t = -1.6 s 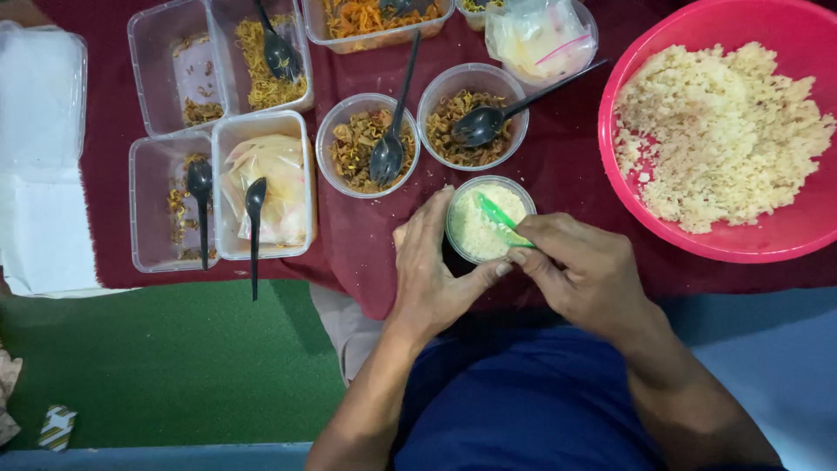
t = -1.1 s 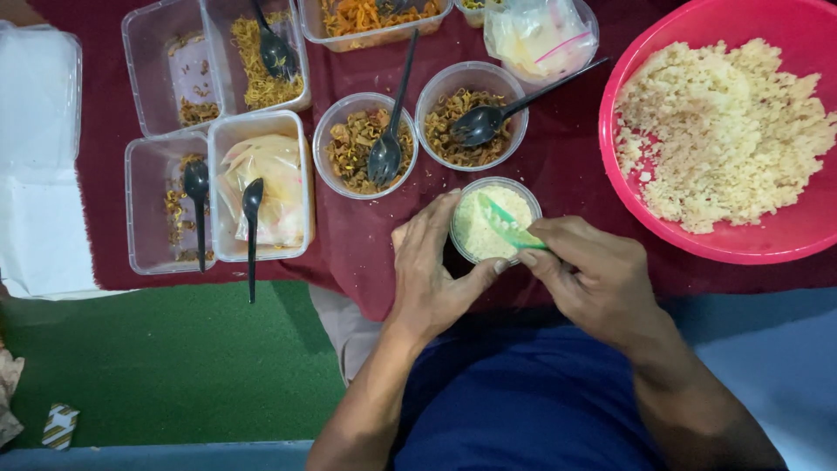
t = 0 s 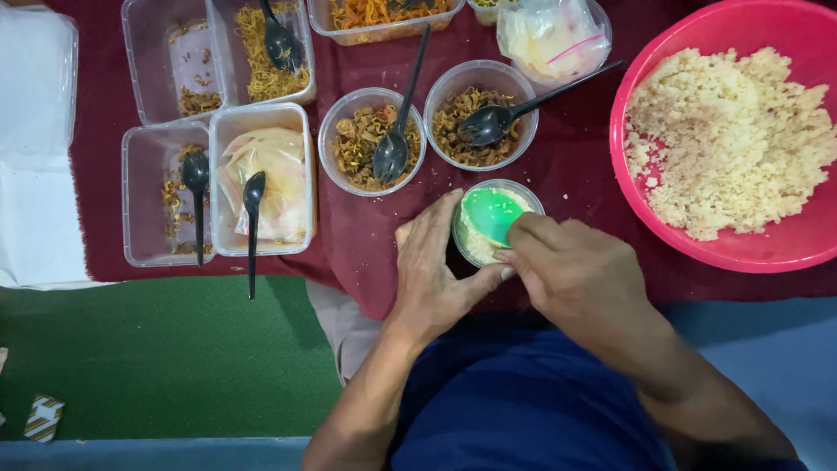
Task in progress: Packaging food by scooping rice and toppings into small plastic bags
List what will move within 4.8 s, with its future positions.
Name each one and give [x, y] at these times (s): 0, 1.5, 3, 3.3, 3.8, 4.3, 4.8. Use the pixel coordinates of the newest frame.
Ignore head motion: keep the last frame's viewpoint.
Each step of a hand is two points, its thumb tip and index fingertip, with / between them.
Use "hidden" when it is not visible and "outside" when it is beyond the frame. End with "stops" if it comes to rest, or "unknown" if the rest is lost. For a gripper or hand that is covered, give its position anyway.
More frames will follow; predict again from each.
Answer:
green plastic rice scoop: [501, 220] [520, 227] [716, 193] [720, 201] [705, 191] stops
left hand: [513, 271]/[459, 193] [511, 268]/[472, 204] [503, 264]/[475, 209] [505, 264]/[476, 209] [505, 265]/[476, 209] [509, 265]/[480, 210] [506, 263]/[461, 193]
right hand: [507, 250]/[511, 239] [531, 250]/[525, 248] [714, 214]/[741, 195] [737, 219]/[748, 195] [743, 192]/[761, 184] [570, 291]/[575, 278] [543, 253]/[564, 220]

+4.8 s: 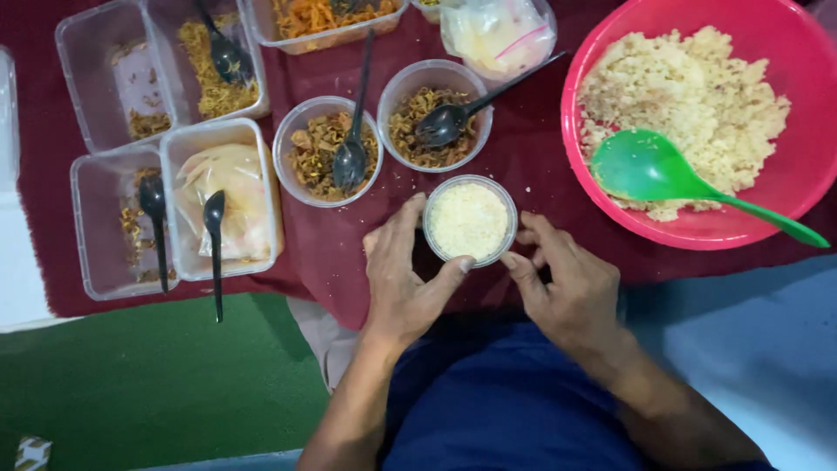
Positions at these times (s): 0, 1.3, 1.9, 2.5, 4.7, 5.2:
small round clear cup of rice: [469, 221] [547, 218] stops
small clear zip bag with pink seal: hidden hidden hidden hidden [462, 40] [392, 272]
left hand: [471, 262]/[418, 196] [468, 272]/[455, 241] [412, 264]/[399, 248] [409, 264]/[397, 233] [415, 251]/[405, 225] [404, 254]/[308, 214]
right hand: [505, 249]/[522, 214] [536, 259]/[521, 248] [499, 289]/[500, 281] [371, 358]/[354, 334] outside [400, 241]/[386, 211]

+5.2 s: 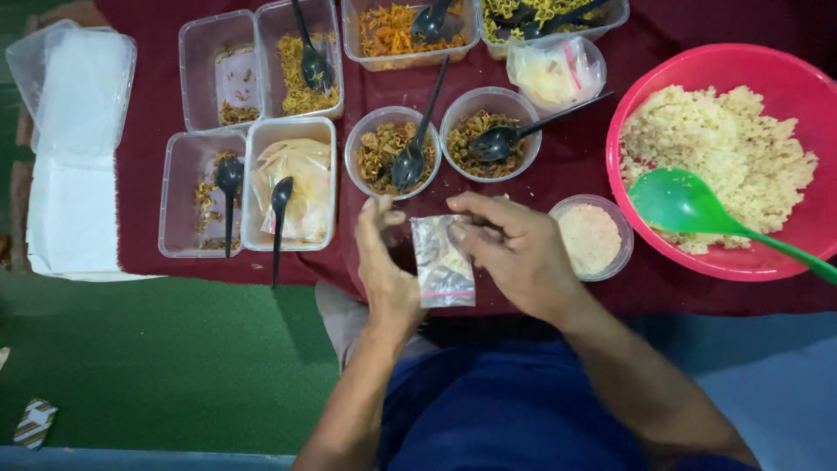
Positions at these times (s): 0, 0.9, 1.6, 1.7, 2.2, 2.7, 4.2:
small clear zip bag with pink seal: [442, 262] [435, 238] [422, 246] [429, 239] [440, 236] [446, 235] [450, 241]
left hand: [451, 251]/[375, 201] [423, 238]/[427, 238] [426, 244]/[411, 218] [432, 248]/[413, 217] [427, 241]/[432, 233] [431, 241]/[436, 236] [497, 262]/[458, 213]
right hand: [456, 233]/[448, 204] [465, 229]/[454, 203] [440, 248]/[442, 240] [447, 246]/[447, 239] [443, 250]/[439, 241] [446, 244]/[438, 237] [472, 249]/[463, 243]

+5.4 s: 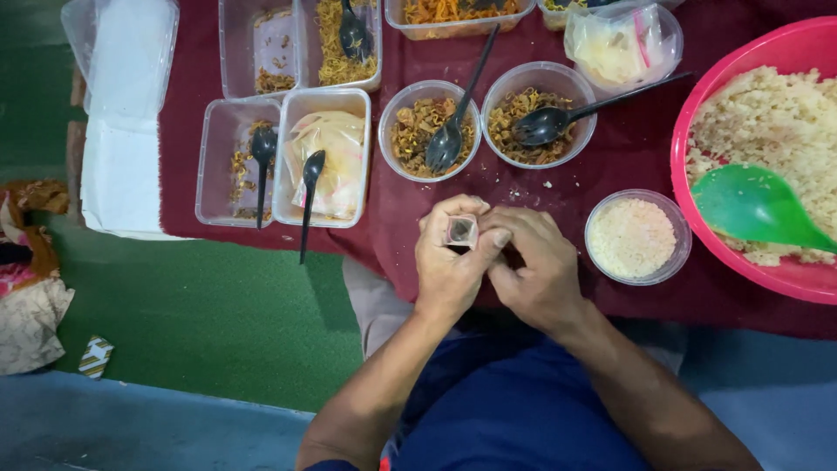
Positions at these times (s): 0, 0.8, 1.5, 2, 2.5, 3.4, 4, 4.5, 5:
small clear zip bag with pink seal: [462, 232] [490, 250] [488, 239] [486, 242] [480, 241] [510, 211] [489, 231] [483, 237] [490, 238]
left hand: [509, 234]/[479, 205] [496, 281]/[500, 222] [507, 232]/[504, 217] [530, 263]/[511, 222] [517, 263]/[500, 209] [495, 237]/[471, 173] [526, 253]/[481, 188] [516, 248]/[497, 212] [520, 261]/[504, 218]
right hand: [488, 232]/[482, 225] [476, 258]/[493, 241] [483, 262]/[492, 240] [487, 264]/[483, 238] [479, 265]/[473, 243] [530, 227]/[529, 216] [503, 242]/[513, 241] [492, 270]/[486, 241] [497, 262]/[497, 247]

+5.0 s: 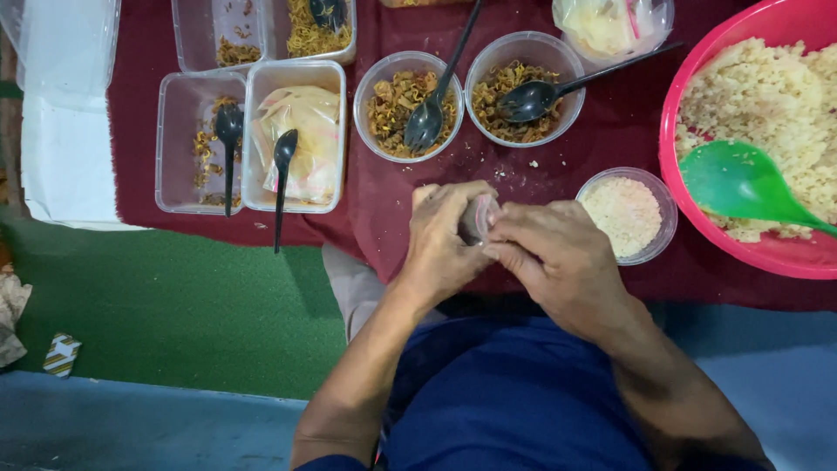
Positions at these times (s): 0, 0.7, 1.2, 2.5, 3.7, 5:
small clear zip bag with pink seal: [479, 218] [481, 209] [476, 227] [471, 234] [461, 236] [464, 234]
left hand: [509, 242]/[493, 198] [503, 229]/[486, 171] [502, 232]/[494, 203] [500, 243]/[494, 222] [496, 236]/[479, 236] [487, 237]/[474, 231]
right hand: [486, 244]/[486, 228] [495, 221]/[497, 216] [477, 252]/[474, 218] [467, 248]/[476, 243] [458, 260]/[478, 220] [450, 250]/[459, 237]

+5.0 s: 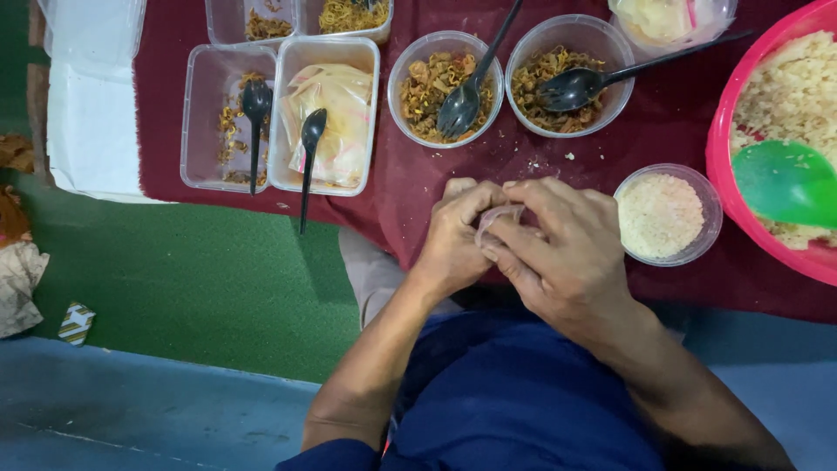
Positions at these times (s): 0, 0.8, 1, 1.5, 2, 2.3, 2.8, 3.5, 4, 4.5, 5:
small clear zip bag with pink seal: [496, 224] [497, 220] [495, 221] [486, 222] [487, 218] [490, 217] [491, 209] [486, 208] [492, 216] [494, 215] [487, 215]
left hand: [518, 229]/[504, 222] [511, 233]/[513, 210] [514, 232]/[512, 210] [524, 235]/[515, 186] [530, 230]/[508, 214] [512, 225]/[509, 203] [519, 223]/[504, 184] [516, 219]/[506, 200] [512, 223]/[506, 208] [526, 227]/[503, 222] [516, 225]/[510, 188]
right hand: [484, 239]/[493, 227] [496, 235]/[493, 216] [494, 238]/[498, 218] [500, 231]/[489, 197] [497, 234]/[506, 191] [469, 263]/[498, 218] [480, 233]/[481, 225] [483, 241]/[479, 214] [484, 245]/[496, 198] [522, 222]/[520, 186] [502, 201]/[501, 195]

